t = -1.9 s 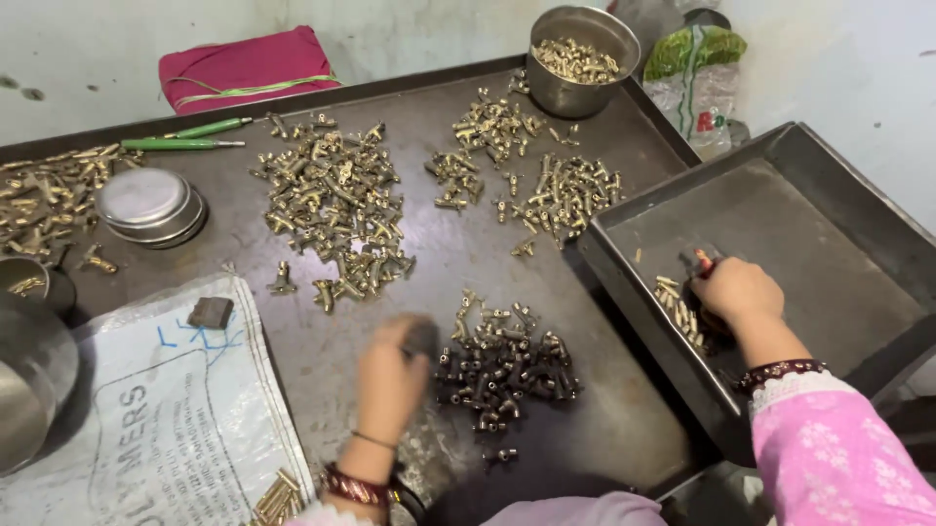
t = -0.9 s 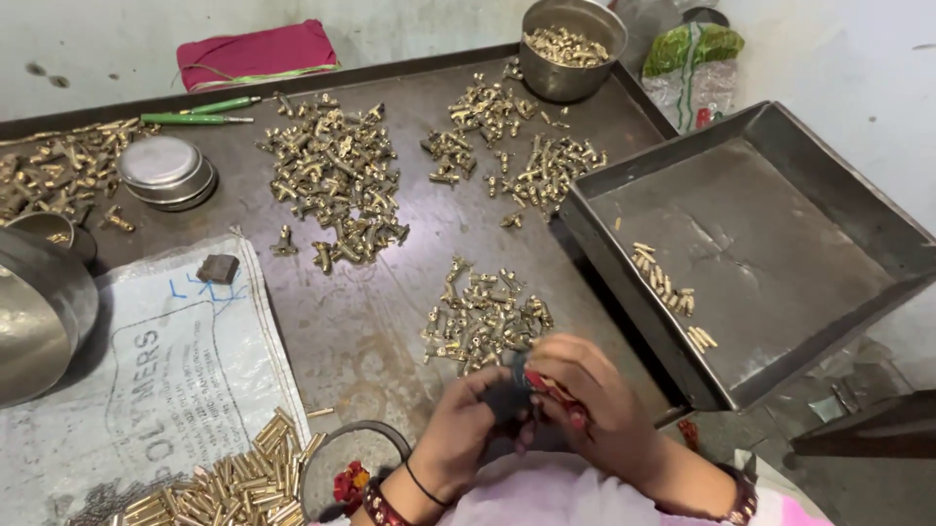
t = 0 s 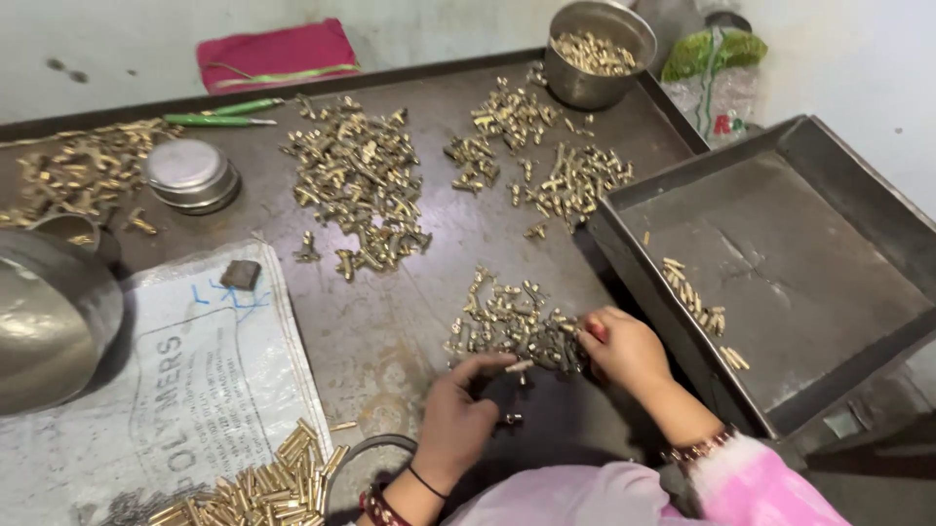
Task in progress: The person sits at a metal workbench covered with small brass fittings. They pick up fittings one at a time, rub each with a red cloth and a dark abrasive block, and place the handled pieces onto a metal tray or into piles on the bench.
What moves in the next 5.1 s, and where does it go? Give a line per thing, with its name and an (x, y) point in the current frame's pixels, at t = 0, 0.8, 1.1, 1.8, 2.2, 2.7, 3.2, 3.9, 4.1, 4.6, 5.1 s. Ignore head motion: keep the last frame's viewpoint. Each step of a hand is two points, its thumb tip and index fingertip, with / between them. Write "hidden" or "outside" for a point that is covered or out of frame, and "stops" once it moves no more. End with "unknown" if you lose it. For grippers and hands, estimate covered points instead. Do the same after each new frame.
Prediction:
red patterned cloth: (594, 330) (572, 424) (577, 434) (705, 281) (690, 309) (643, 352) (573, 380) (568, 325) (575, 367) (586, 376) (559, 395)
dark abrasive block: (494, 389) (517, 406) (380, 249) (474, 368) (519, 406) (519, 400) (510, 394) (476, 370) (499, 381) (517, 396) (509, 386)
small brass pin: hidden hidden hidden hidden (652, 300) (548, 384) (536, 374) (498, 346) (521, 356) (532, 365) (508, 362)
left hand: (487, 406)/(510, 361) (497, 415)/(518, 364) (378, 253)/(371, 234) (468, 379)/(492, 349) (521, 418)/(543, 382) (524, 407)/(545, 376) (520, 388)/(528, 378) (480, 381)/(492, 344) (491, 394)/(506, 354) (503, 407)/(522, 369) (508, 383)/(517, 350)
right hand: (576, 334)/(585, 327) (557, 378)/(547, 373) (558, 459)/(537, 429) (700, 287)/(714, 291) (661, 314)/(663, 299) (610, 371)/(596, 342) (574, 356)/(566, 351) (549, 307)/(548, 311) (554, 346)/(554, 349) (570, 350)/(567, 354) (546, 361)/(539, 357)

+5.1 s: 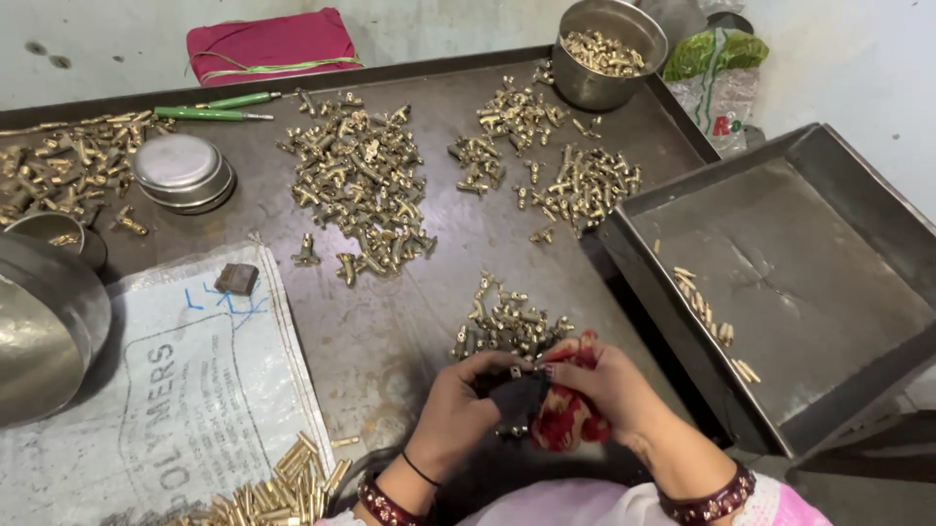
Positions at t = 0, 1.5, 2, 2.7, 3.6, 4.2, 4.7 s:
red patterned cloth: (565, 406) (723, 309) (592, 420) (654, 419) (586, 341) (591, 393) (596, 432)
dark abrasive block: (515, 397) (541, 421) (534, 405) (523, 405) (485, 391) (529, 408) (521, 412)
small brass pin: hidden (695, 290) (553, 378) (555, 385) (510, 370) (545, 381) (535, 387)
left hand: (514, 394)/(525, 360) (535, 445)/(569, 413) (542, 406)/(551, 372) (519, 424)/(550, 375) (483, 410)/(501, 362) (521, 419)/(539, 380) (505, 416)/(527, 376)
right hand: (552, 371)/(545, 366) (701, 299)/(706, 289) (570, 382)/(562, 375) (630, 428)/(615, 416) (581, 350)/(576, 331) (572, 380)/(564, 379) (577, 408)/(565, 397)

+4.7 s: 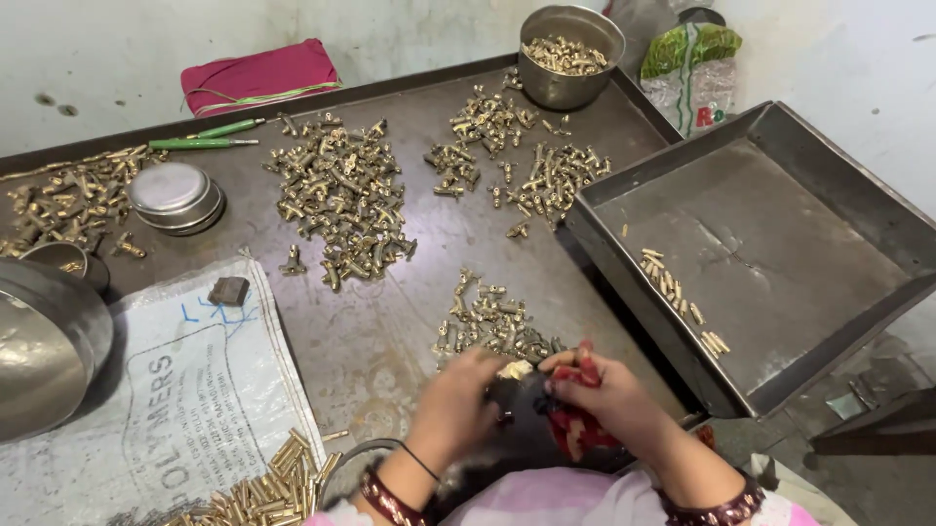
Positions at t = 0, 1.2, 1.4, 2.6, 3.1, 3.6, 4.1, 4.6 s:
red patterned cloth: (576, 411) (692, 269) (685, 274) (572, 407) (555, 396) (539, 385) (545, 377) (604, 379)
dark abrasive block: (502, 394) (479, 368) (520, 400) (514, 404) (453, 377) (459, 382) (503, 393) (363, 260)
small brass pin: hidden hidden hidden hidden (480, 353) (487, 373) (504, 364) hidden
left hand: (487, 400)/(505, 360) (465, 388)/(493, 345) (502, 425)/(536, 380) (521, 406)/(533, 392) (459, 373)/(468, 345) (460, 394)/(473, 367) (484, 413)/(493, 348) (359, 267)/(354, 243)
right hand: (556, 388)/(546, 380) (679, 284)/(698, 289) (674, 288)/(693, 289) (561, 408)/(552, 383) (503, 421)/(512, 411) (524, 385)/(515, 364) (526, 380)/(520, 356) (581, 382)/(584, 359)

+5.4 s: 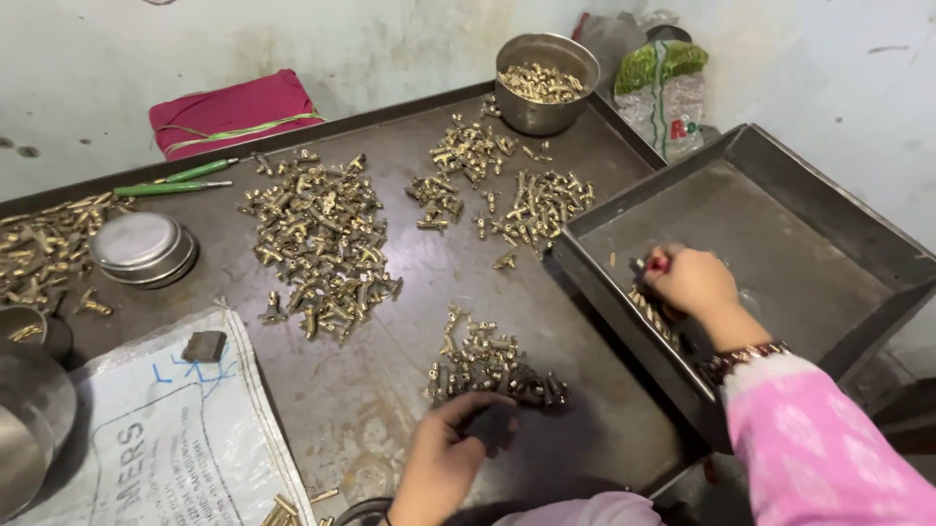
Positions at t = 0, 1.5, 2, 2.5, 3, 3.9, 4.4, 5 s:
red patterned cloth: (658, 264) (590, 400) (588, 380) (583, 450) (583, 471) (667, 269) (597, 469) (590, 466)
dark abrasive block: (490, 424) (477, 426) (497, 440) (434, 376) (382, 324) (532, 462) (524, 461) (529, 473)
small brass pin: hidden (500, 402) (521, 420) hidden hidden hidden hidden hidden
small brass pin: hidden hidden hidden hidden hidden (645, 268) (565, 464) (531, 435)
left hand: (497, 425)/(513, 408) (477, 450)/(490, 399) (492, 462)/(511, 417) (525, 478)/(540, 437) (372, 325)/(375, 304) (544, 459)/(548, 430) (523, 474)/(546, 436) (532, 484)/(543, 465)
right hand: (651, 276)/(660, 264) (589, 417)/(576, 392) (583, 385)/(587, 378) (562, 439)/(559, 434) (556, 444)/(544, 433) (655, 279)/(669, 274) (578, 472)/(580, 453) (567, 446)/(562, 435)

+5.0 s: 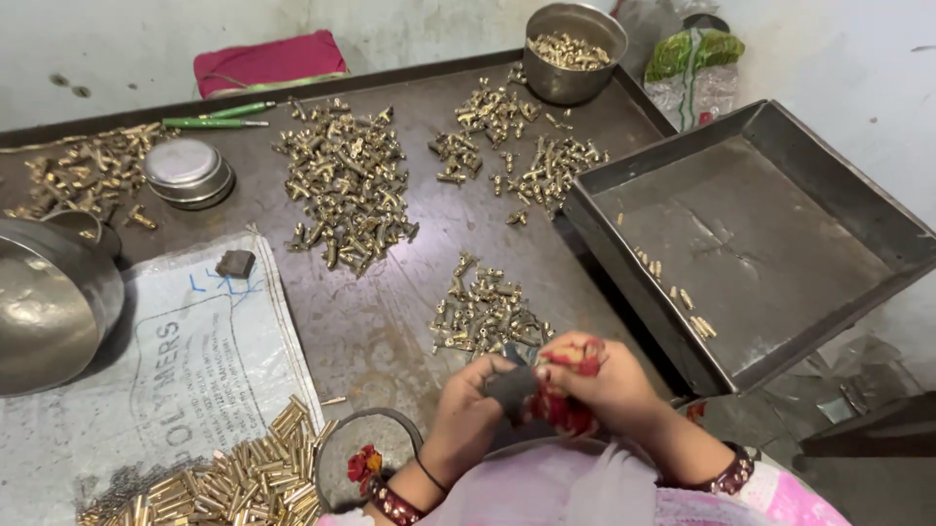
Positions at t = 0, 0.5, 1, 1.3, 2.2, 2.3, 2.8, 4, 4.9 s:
red patterned cloth: (566, 392) (562, 336) (550, 340) (564, 378) (603, 360) (715, 277) (676, 259) (555, 356) (555, 327)
dark abrasive block: (509, 389) (475, 366) (494, 381) (493, 386) (370, 245) (414, 284) (518, 395) (498, 363) (469, 356)
left hand: (511, 400)/(523, 382) (474, 380)/(492, 346) (491, 397)/(509, 364) (483, 397)/(504, 364) (375, 256)/(370, 226) (411, 307)/(427, 267) (510, 413)/(539, 379) (510, 363)/(521, 353) (466, 375)/(484, 328)
right hand: (547, 371)/(544, 364) (557, 336)/(553, 328) (547, 343)/(543, 339) (545, 363)/(542, 358) (599, 328)/(595, 319) (709, 236)/(711, 236) (659, 261)/(673, 265) (541, 354)/(537, 325) (542, 335)/(553, 332)

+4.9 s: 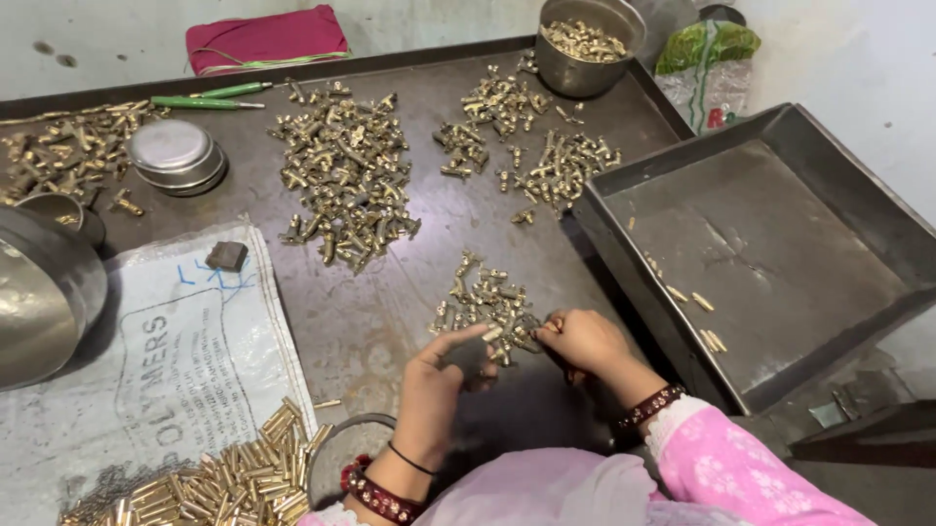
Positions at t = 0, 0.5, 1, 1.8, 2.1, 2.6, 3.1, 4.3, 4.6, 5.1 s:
red patterned cloth: (553, 327) (558, 352) (571, 377) (735, 285) (584, 357) (554, 389) (598, 360) (556, 382) (573, 401) (676, 281)
dark abrasive block: (465, 357) (489, 360) (503, 381) (432, 294) (521, 351) (494, 374) (485, 364) (511, 374) (373, 234) (481, 324)
small brass pin: (491, 335) (510, 338) (520, 358) hidden hidden hidden hidden hidden hidden hidden
small brass pin: hidden hidden hidden hidden (544, 322) (530, 336) (516, 349) (522, 353) hidden hidden
left hand: (462, 376)/(482, 329) (478, 370)/(498, 333) (489, 391)/(524, 344) (427, 301)/(431, 256) (527, 359)/(538, 313) (503, 382)/(523, 360) (482, 380)/(499, 347) (490, 389)/(520, 342) (365, 242)/(365, 226) (467, 336)/(491, 300)
right hand: (539, 334)/(551, 331) (540, 352)/(536, 331) (549, 370)/(545, 347) (721, 265)/(736, 255) (570, 328)/(559, 314) (548, 380)/(543, 344) (583, 343)/(580, 337) (539, 382)/(536, 355) (548, 398)/(552, 387) (677, 280)/(674, 274)

